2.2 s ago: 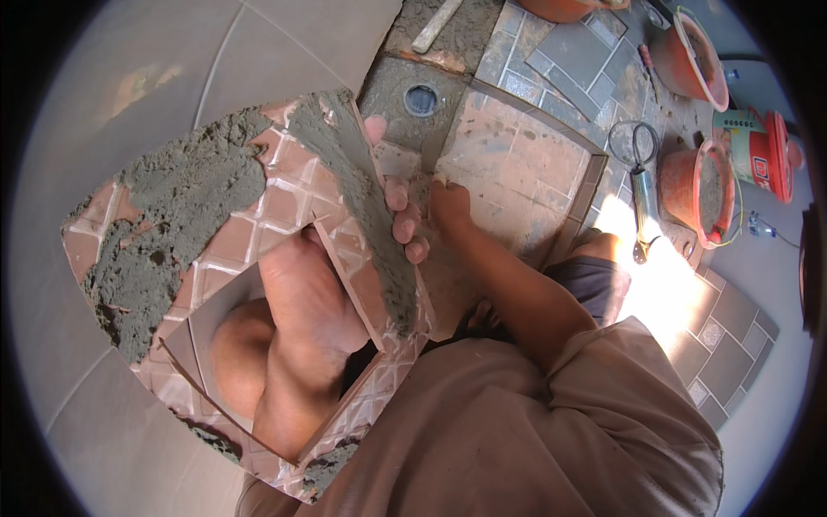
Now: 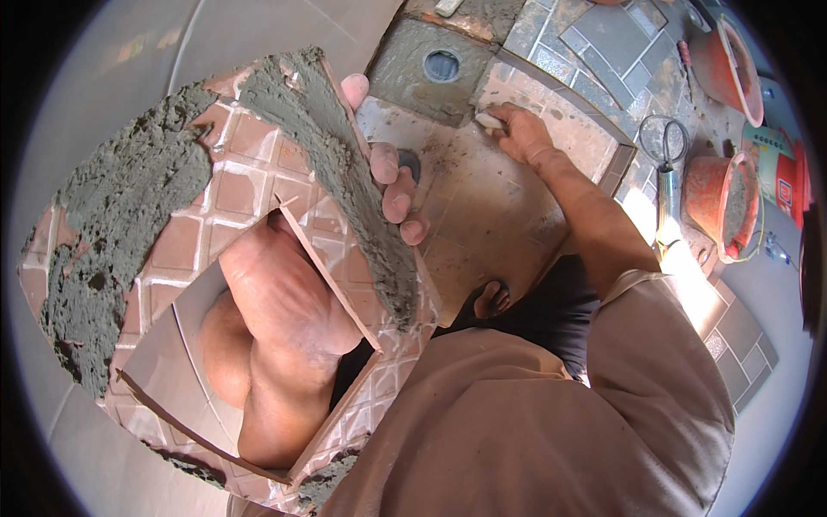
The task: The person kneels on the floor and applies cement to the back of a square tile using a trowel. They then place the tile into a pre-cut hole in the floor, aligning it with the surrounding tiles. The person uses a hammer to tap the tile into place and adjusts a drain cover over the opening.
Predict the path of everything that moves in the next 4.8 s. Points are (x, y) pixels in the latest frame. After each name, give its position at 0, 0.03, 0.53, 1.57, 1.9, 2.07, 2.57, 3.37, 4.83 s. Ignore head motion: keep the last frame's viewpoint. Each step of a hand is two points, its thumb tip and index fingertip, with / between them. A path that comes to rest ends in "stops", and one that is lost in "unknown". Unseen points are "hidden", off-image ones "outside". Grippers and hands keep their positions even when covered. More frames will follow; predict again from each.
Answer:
square tile with square cutout: (226, 233) (220, 236) (222, 234) (219, 239) (222, 241) (219, 243) (257, 208) (208, 250) (204, 261)
trowel with wooden handle: (476, 118) (471, 118) (465, 111) (458, 113) (433, 100) (442, 97) (586, 127) (582, 142) (398, 66)
left hand: (238, 138)/(367, 87) (234, 139)/(365, 87) (230, 143)/(356, 87) (217, 164)/(338, 90) (215, 166)/(337, 90) (223, 156)/(340, 92) (214, 170)/(313, 103) (209, 155)/(331, 95) (216, 166)/(322, 103)
right hand: (495, 131)/(489, 114) (494, 130)/(486, 112) (478, 120)/(474, 109) (473, 120)/(470, 110) (448, 110)/(446, 97) (454, 105)/(448, 97) (591, 160)/(586, 146) (586, 170)/(585, 156) (390, 69)/(397, 74)

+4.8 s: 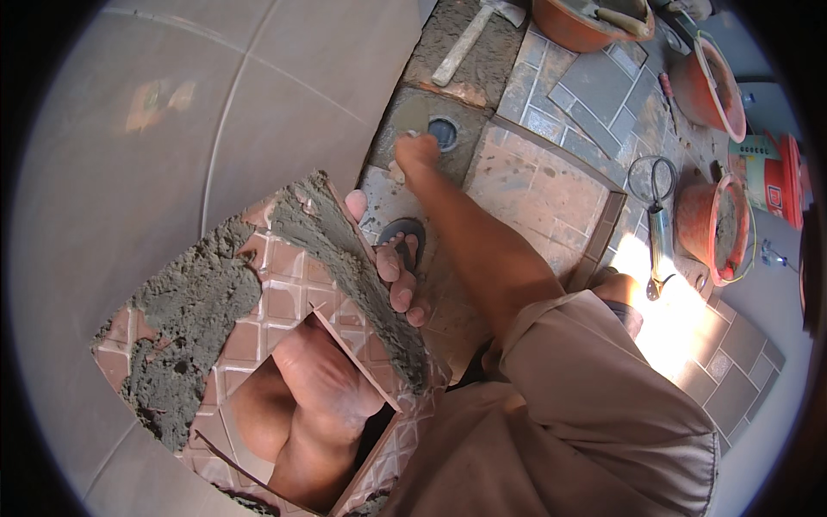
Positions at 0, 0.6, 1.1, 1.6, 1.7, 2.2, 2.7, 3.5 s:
trowel with wooden handle: (411, 133) (428, 144) (424, 145) (427, 129) (429, 127) (429, 125) (424, 127) (423, 164)
right hand: (404, 137)/(410, 140) (425, 144)/(436, 146) (426, 145)/(435, 145) (432, 129)/(440, 135) (431, 128)/(438, 132) (428, 130)/(436, 133) (426, 139)/(434, 136) (433, 169)/(435, 166)

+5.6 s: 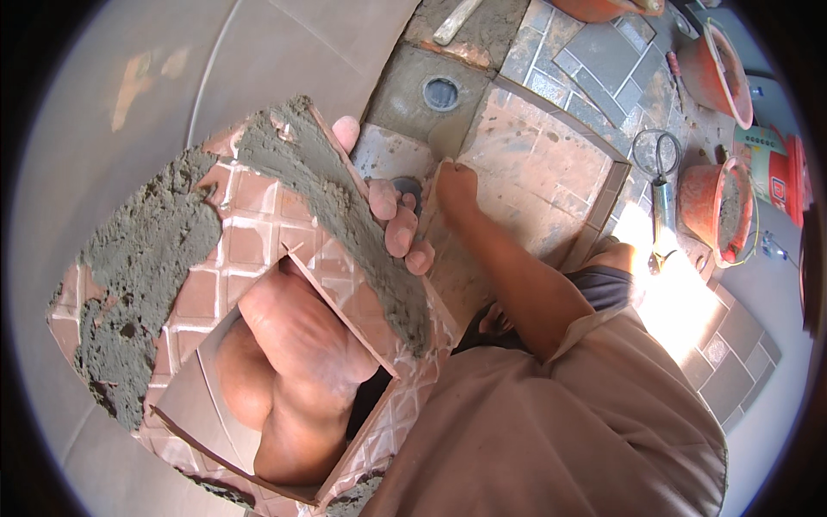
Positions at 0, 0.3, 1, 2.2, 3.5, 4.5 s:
square tile with square cutout: hidden hidden (233, 293) (239, 292) (249, 282) (237, 293)
trowel with wooden handle: (446, 156) (444, 124) (445, 132) (463, 116) (483, 103) (457, 124)
right hand: (441, 158)/(431, 171) (443, 124)/(444, 133) (441, 135)/(442, 145) (455, 117)/(455, 126) (472, 120)/(471, 127) (459, 125)/(453, 132)

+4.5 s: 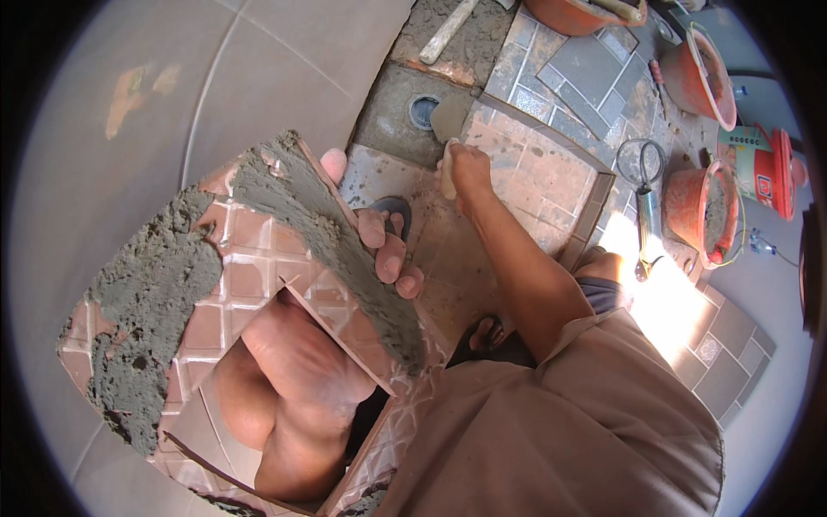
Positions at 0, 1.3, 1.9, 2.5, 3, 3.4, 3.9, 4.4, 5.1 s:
square tile with square cutout: (243, 310) (248, 297) (249, 277) (241, 272) (327, 166) (496, 126) (417, 129) (415, 123) (415, 123)
trowel with wooden handle: (450, 141) (461, 186) (517, 174) (707, 232) (713, 244) stops
left hand: (248, 226)/(342, 162) (253, 213)/(354, 142) (257, 204)/(358, 146) (257, 188)/(326, 151) (328, 94)/(384, 82) (417, 142)/(411, 150) (377, 162)/(371, 161) (373, 152)/(370, 154) (374, 146)/(377, 155)
right hand: (452, 142)/(446, 149) (460, 199)/(466, 191) (520, 199)/(525, 190) (724, 228)/(736, 238) (464, 293)/(478, 297) (528, 187)/(534, 186) (458, 150)/(466, 155) (453, 141)/(462, 143) (452, 138)/(465, 141)

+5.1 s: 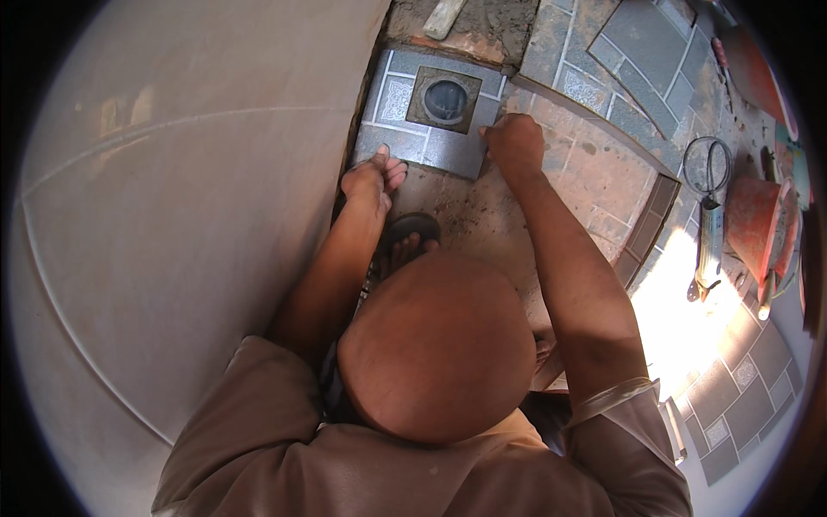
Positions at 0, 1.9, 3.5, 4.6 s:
hatchet-style hammer with wooden handle: (446, 14) (446, 14) (446, 14) outside
left hand: (383, 146)/(389, 155) (422, 172)/(422, 133) (421, 186)/(418, 147) (390, 197)/(395, 183)
right hand: (480, 131)/(496, 134) (487, 150)/(470, 114) (684, 267)/(687, 255) outside

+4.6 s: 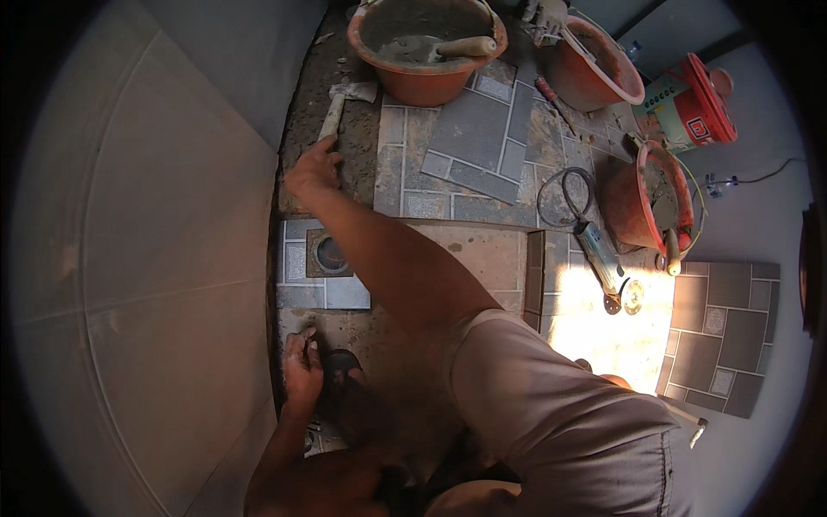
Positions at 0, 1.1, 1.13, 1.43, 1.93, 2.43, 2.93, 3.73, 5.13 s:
hatchet-style hammer with wooden handle: (331, 125) (434, 341) (431, 334) (402, 242) (354, 223) (351, 230) (329, 262) (331, 264) (349, 239)
left hand: (310, 342)/(312, 330) (387, 357)/(394, 344) (370, 344)/(373, 329) (320, 315)/(300, 292) (335, 297)/(289, 282) (334, 297)/(289, 280) (327, 321)/(310, 300) (323, 323)/(300, 305) (322, 322)/(294, 303)
right hand: (294, 174)/(331, 144) (448, 322)/(444, 308) (448, 317)/(446, 302) (403, 229)/(413, 205) (346, 199)/(351, 178) (341, 204)/(347, 193) (328, 253)/(315, 237) (322, 254)/(316, 240) (333, 215)/(335, 196)

